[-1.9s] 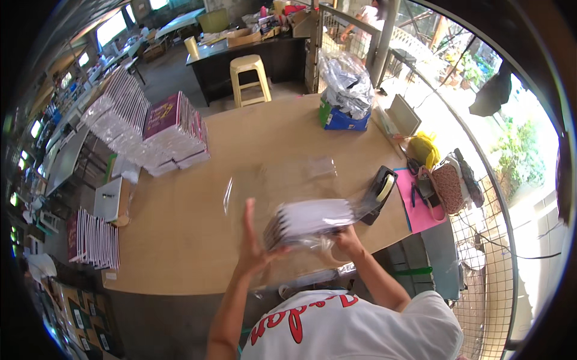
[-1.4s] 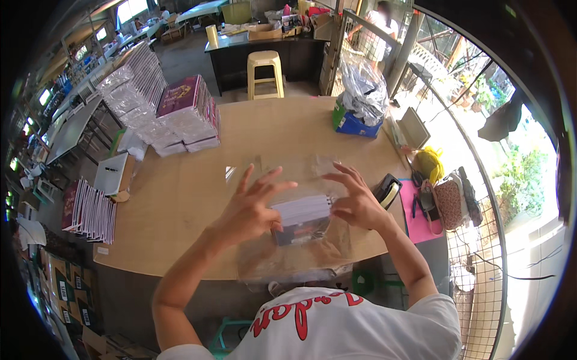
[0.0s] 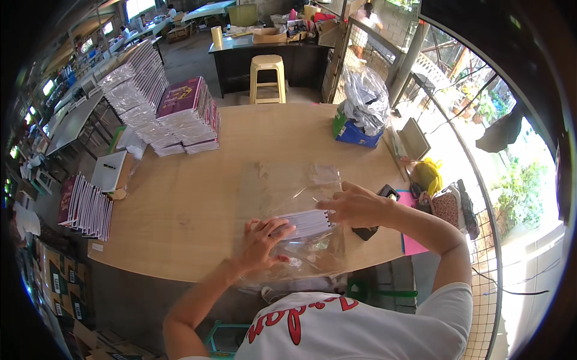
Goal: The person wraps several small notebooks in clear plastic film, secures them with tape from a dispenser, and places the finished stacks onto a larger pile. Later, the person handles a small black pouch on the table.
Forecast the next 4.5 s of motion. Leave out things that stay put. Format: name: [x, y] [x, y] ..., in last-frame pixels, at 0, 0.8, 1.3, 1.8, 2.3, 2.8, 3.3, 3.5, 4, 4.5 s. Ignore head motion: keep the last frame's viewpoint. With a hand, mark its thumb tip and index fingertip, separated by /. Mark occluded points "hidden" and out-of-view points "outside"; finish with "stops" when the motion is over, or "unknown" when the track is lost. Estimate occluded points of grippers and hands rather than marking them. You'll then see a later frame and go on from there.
left hand: [290, 260]/[291, 227] [274, 273]/[302, 240] [280, 269]/[301, 233] [277, 265]/[297, 228] [277, 267]/[299, 229] [296, 216]/[289, 199] [288, 227]/[275, 222] [287, 223]/[275, 224] [283, 222]/[283, 219] [283, 224]/[284, 210]
right hand: [339, 218]/[334, 214] [299, 231]/[289, 216] [295, 204]/[307, 173] [375, 219]/[374, 223] [327, 214]/[352, 184] [319, 231]/[329, 189] [307, 224]/[313, 215] [308, 218]/[315, 213] [308, 216]/[304, 198] [307, 248]/[301, 241]

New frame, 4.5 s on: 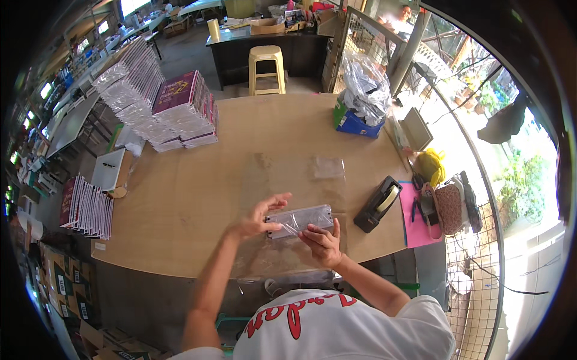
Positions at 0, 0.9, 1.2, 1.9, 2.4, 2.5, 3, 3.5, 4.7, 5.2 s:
plastic-wrapped notebook bundle: [299, 222] [307, 218] [304, 218] [309, 232] [188, 88] [191, 71] [167, 89] stops
stack of spiral notebooks: hidden hidden hidden hidden hidden hidden [75, 206] [78, 195] [258, 231] [295, 218]
left hand: [282, 218]/[283, 204] [294, 229]/[296, 203] [293, 230]/[295, 204] [300, 245]/[298, 222] [192, 198]/[162, 178] [167, 159]/[156, 153] [59, 213]/[65, 223] [68, 195]/[73, 201] [241, 251]/[232, 222] [290, 239]/[268, 194]
right hand: [308, 242]/[301, 235] [358, 222]/[353, 224] [339, 231]/[336, 233] [336, 224]/[322, 232] [199, 88]/[203, 71] [200, 73]/[201, 64] [89, 186]/[98, 188] [73, 193]/[78, 198] [293, 247]/[303, 204] [303, 237]/[321, 197]

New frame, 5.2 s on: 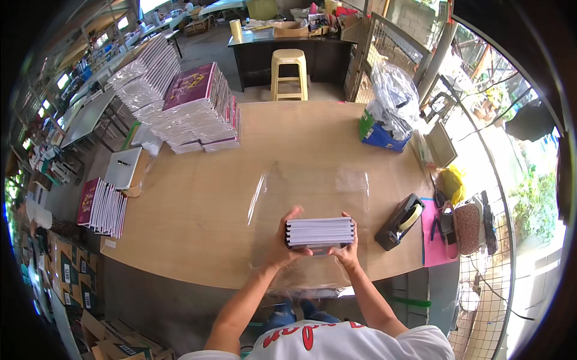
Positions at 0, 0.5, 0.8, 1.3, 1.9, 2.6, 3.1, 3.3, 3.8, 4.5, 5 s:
left hand: [313, 257]/[293, 208] [301, 257]/[292, 222] [304, 244]/[293, 219] [301, 242]/[303, 244] [302, 278]/[297, 273] [275, 243]/[281, 236] [316, 256]/[318, 235] [283, 226]/[259, 209] [318, 248]/[317, 232] [327, 259]/[329, 237] [325, 255]/[327, 238]
right hand: [325, 254]/[346, 213] [326, 257]/[345, 227] [345, 234]/[354, 220] [302, 204]/[316, 202] [314, 199]/[323, 189] [357, 246]/[355, 244] [356, 221]/[357, 218] [358, 221]/[359, 219] [356, 219]/[357, 218] [325, 177]/[324, 174] [326, 172]/[323, 168]

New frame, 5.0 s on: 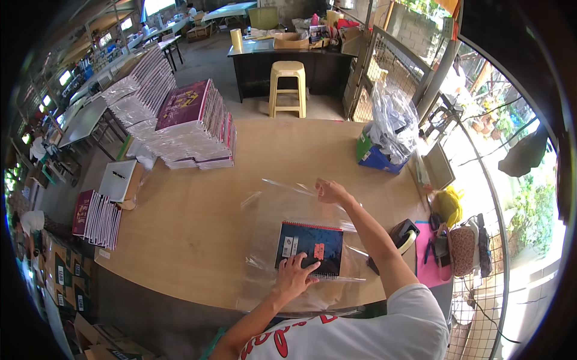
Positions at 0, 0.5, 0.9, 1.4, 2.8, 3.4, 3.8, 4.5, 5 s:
clear plastic film sheet: [307, 236] [307, 235] [308, 242] [312, 244] [307, 252] stops
left hand: [317, 280]/[319, 264] [316, 281]/[320, 264] [306, 232]/[296, 234] [300, 235]/[301, 238] [310, 274]/[302, 252] [295, 274]/[301, 256] stops
right hand: [321, 197]/[319, 192] [322, 200]/[321, 199] [323, 253]/[319, 248] [312, 247]/[308, 232] [307, 261]/[306, 259] [304, 278]/[305, 254] [356, 269]/[353, 266] [382, 261]/[378, 263] [375, 262]/[380, 253]

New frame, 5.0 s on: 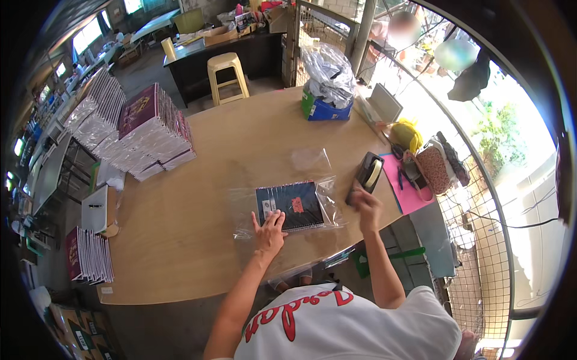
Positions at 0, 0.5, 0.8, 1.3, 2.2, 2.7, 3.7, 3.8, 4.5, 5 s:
stack of spiral notebooks: [289, 207] [289, 207] [295, 207] [306, 206] [303, 206] [305, 202] [298, 205] [300, 207] [306, 200] [303, 202]
clear plastic film sheet: [288, 208] [289, 207] [294, 208] [305, 210] [303, 209] [308, 203] [303, 211] [305, 212] [308, 204] [305, 204]
left hand: [285, 233]/[283, 213] [268, 216]/[259, 200] [278, 238]/[284, 236] [302, 226]/[267, 206] [306, 218]/[285, 205] [293, 242]/[299, 206] [301, 240]/[298, 204] [299, 239]/[306, 205] [289, 239]/[301, 207] [284, 245]/[301, 209]
right hand: [354, 194]/[356, 186] [302, 228]/[307, 190] [279, 198]/[282, 170] [315, 219]/[321, 191] [317, 216]/[316, 211] [344, 187]/[337, 182] [298, 199]/[310, 149] [300, 193]/[310, 151] [359, 202]/[354, 205] [349, 188]/[352, 177]

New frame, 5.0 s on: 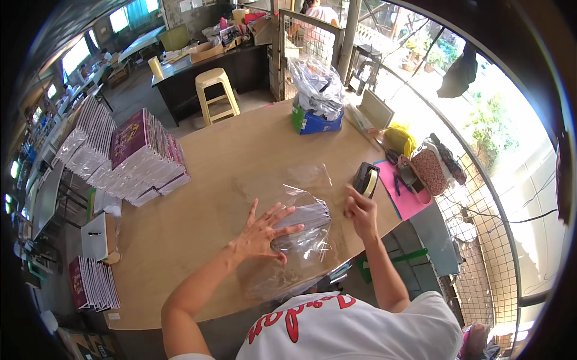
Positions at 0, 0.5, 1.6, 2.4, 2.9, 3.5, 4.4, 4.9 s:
left hand: [286, 266]/[301, 229] [307, 233]/[311, 217] [296, 243]/[295, 220] [306, 186]/[307, 180] [301, 262]/[308, 232] [293, 265]/[306, 229] [311, 265]/[315, 243] [315, 252]/[312, 223]
right hand: [347, 203]/[349, 192] [307, 217]/[313, 167] [345, 184]/[341, 173] [378, 192]/[383, 182] [347, 207]/[311, 196] [307, 215]/[275, 209] [300, 216]/[281, 201] [319, 178]/[317, 175]

